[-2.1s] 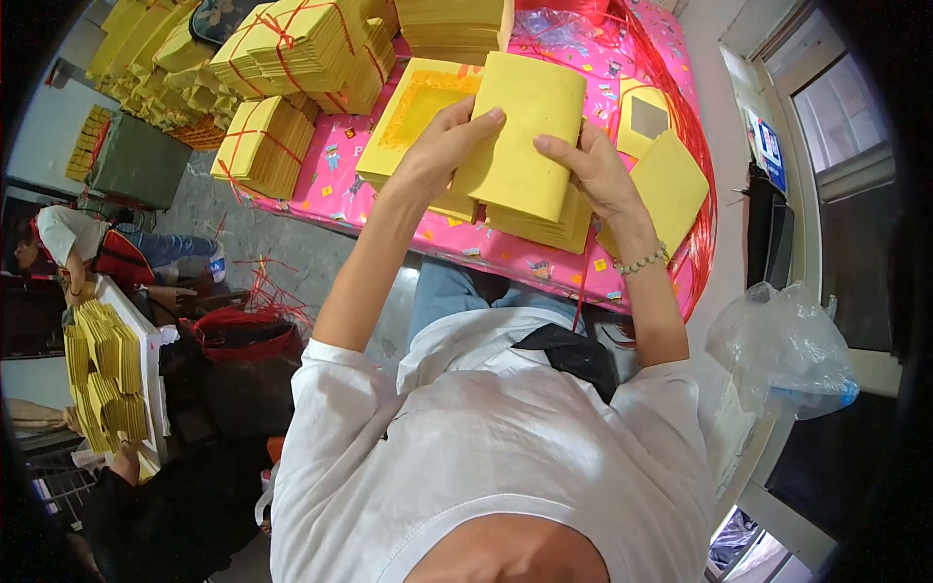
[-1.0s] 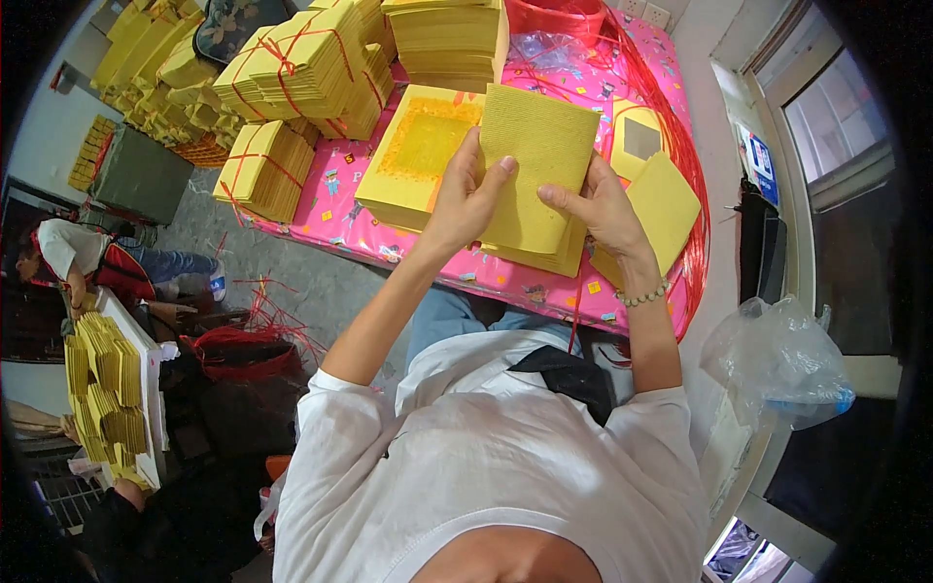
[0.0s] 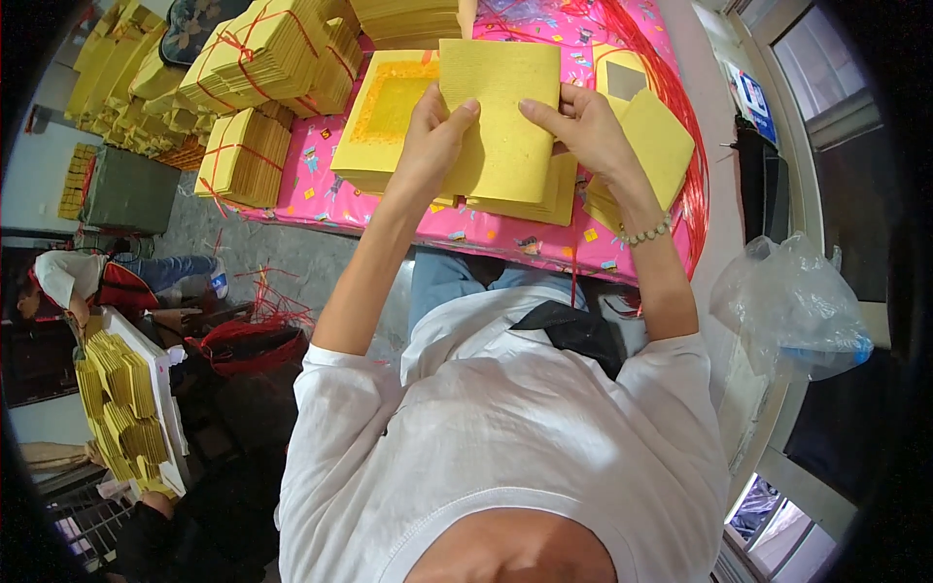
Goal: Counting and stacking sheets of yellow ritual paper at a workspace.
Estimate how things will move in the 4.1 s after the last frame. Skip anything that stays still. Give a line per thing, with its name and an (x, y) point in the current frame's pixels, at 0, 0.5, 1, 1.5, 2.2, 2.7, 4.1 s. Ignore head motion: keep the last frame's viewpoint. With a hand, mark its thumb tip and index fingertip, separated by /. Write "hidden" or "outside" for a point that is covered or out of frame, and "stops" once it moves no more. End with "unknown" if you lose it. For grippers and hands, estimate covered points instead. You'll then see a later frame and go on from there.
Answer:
folded yellow paper sheets: (497, 121) (498, 113) (507, 125) (524, 144) (528, 151) (529, 146) (523, 126)
left hand: (478, 100)/(476, 81) (478, 94)/(475, 77) (487, 104)/(486, 94) (504, 129)/(486, 126) (509, 139)/(495, 127) (509, 142)/(507, 122) (399, 170)/(401, 162)
right hand: (531, 92)/(528, 93) (525, 128)/(523, 119) (532, 159)/(541, 158) (537, 178)/(553, 168) (536, 159)/(548, 126) (537, 158)/(548, 121) (439, 165)/(451, 164)

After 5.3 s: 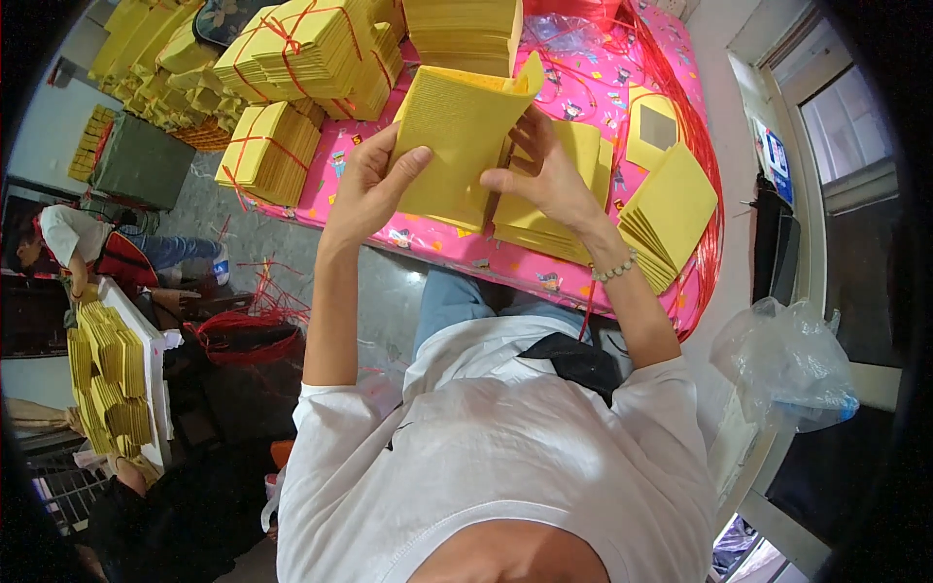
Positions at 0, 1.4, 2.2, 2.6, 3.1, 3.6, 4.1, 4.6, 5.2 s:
folded yellow paper sheets: (456, 146) (519, 150) (537, 158) (537, 173) (518, 176) (518, 162) (525, 145) (541, 179) (541, 172)
left hand: (426, 148)/(439, 128) (502, 125)/(506, 122) (520, 154)/(512, 117) (517, 167)/(508, 128) (500, 158)/(496, 127) (501, 142)/(496, 112) (503, 123)/(498, 100) (525, 151)/(526, 124) (531, 154)/(522, 148)
right hand: (482, 173)/(516, 103) (531, 158)/(523, 137) (546, 165)/(543, 140) (569, 149)/(556, 134) (574, 135)/(560, 133) (544, 172)/(544, 171) (546, 193)/(547, 195) (592, 143)/(578, 141) (570, 162)/(592, 138)

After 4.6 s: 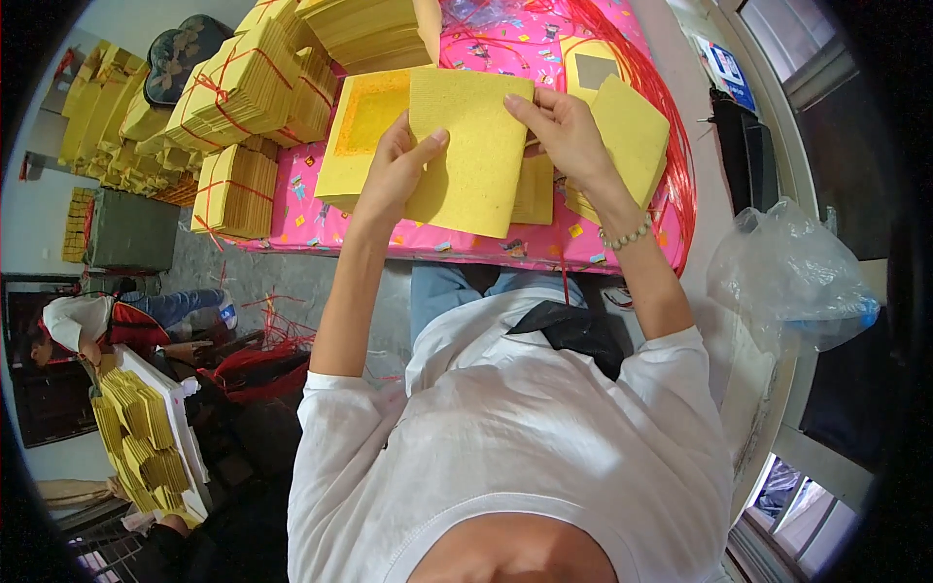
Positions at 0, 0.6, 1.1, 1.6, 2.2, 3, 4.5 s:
folded yellow paper sheets: (465, 150) (478, 145) (490, 151) (486, 147) (494, 182) stops
left hand: (444, 129)/(442, 104) (465, 131)/(459, 128) (480, 136)/(457, 133) (484, 152)/(484, 129) (377, 190)/(382, 159) (377, 188)/(376, 184) (363, 140)/(337, 119)
right hand: (504, 101)/(496, 104) (504, 128)/(522, 99) (514, 140)/(524, 107) (510, 130)/(511, 101) (421, 180)/(420, 161) (410, 180)/(424, 175) (397, 173)/(396, 122)

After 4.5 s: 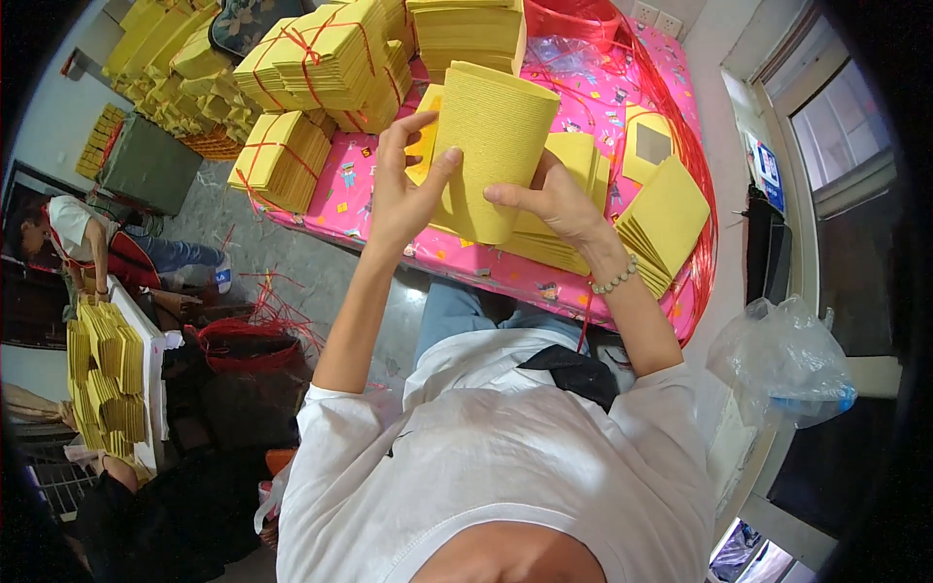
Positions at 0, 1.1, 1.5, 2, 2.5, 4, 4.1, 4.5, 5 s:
folded yellow paper sheets: (488, 152) (506, 159) (513, 158) (523, 161) (532, 175) (536, 170) (536, 173) (541, 187) (544, 188)
left hand: (456, 150)/(432, 121) (482, 137)/(491, 135) (495, 137)/(499, 129) (507, 146)/(513, 141) (514, 155)/(518, 140) (523, 155)/(526, 150) (525, 157)/(527, 153) (532, 172)/(516, 174) (534, 172)/(514, 170)
right hand: (488, 192)/(487, 143) (518, 161)/(512, 142) (533, 144)/(521, 134) (552, 132)/(535, 140) (576, 129)/(558, 134) (577, 158)/(590, 152) (577, 160)/(593, 151) (576, 183)/(598, 170) (575, 216)/(587, 207)

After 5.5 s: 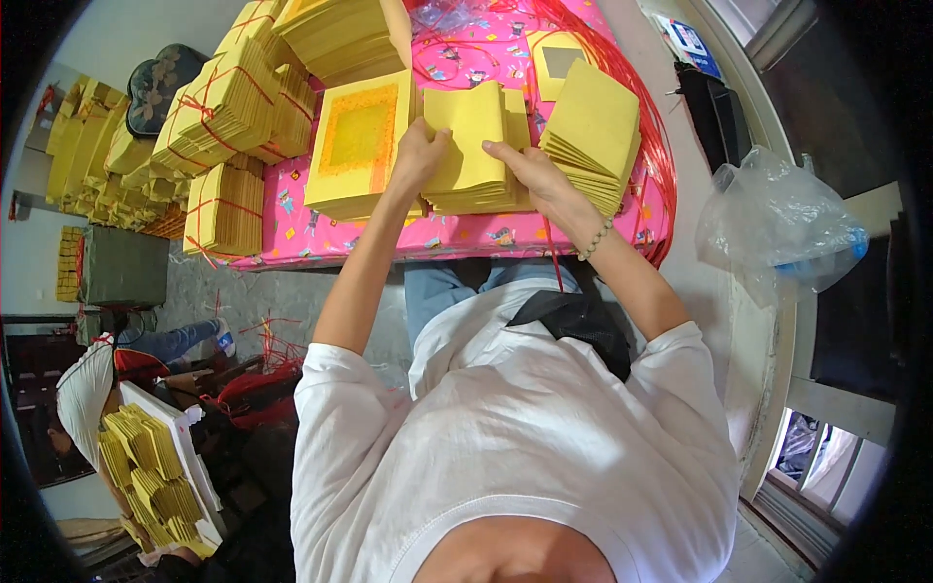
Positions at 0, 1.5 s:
left hand: (449, 129)/(435, 133) (429, 155)/(415, 48)
right hand: (486, 141)/(485, 152) (481, 174)/(506, 109)

